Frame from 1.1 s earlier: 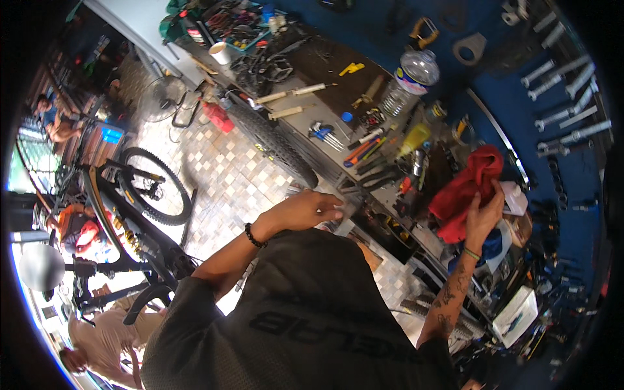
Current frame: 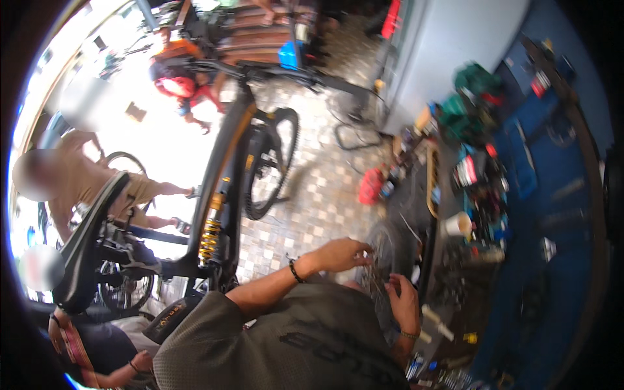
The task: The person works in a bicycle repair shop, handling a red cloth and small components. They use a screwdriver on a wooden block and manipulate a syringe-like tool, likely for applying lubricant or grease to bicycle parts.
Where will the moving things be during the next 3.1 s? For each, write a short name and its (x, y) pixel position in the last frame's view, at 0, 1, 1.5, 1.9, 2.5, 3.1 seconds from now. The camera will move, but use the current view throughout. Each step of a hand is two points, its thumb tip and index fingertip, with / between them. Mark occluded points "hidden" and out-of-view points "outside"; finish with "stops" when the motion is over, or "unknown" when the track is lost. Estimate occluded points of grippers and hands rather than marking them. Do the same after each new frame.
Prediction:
left hand: (369, 264)/(370, 252) (389, 105)/(385, 98) (359, 128)/(356, 135) (296, 169)/(303, 173) (317, 136)/(322, 146) (288, 103)/(290, 116)
right hand: (388, 286)/(394, 277) (372, 97)/(365, 104) (372, 103)/(365, 109) (334, 39)/(330, 54) (326, 31)/(323, 38) (292, 33)/(290, 38)

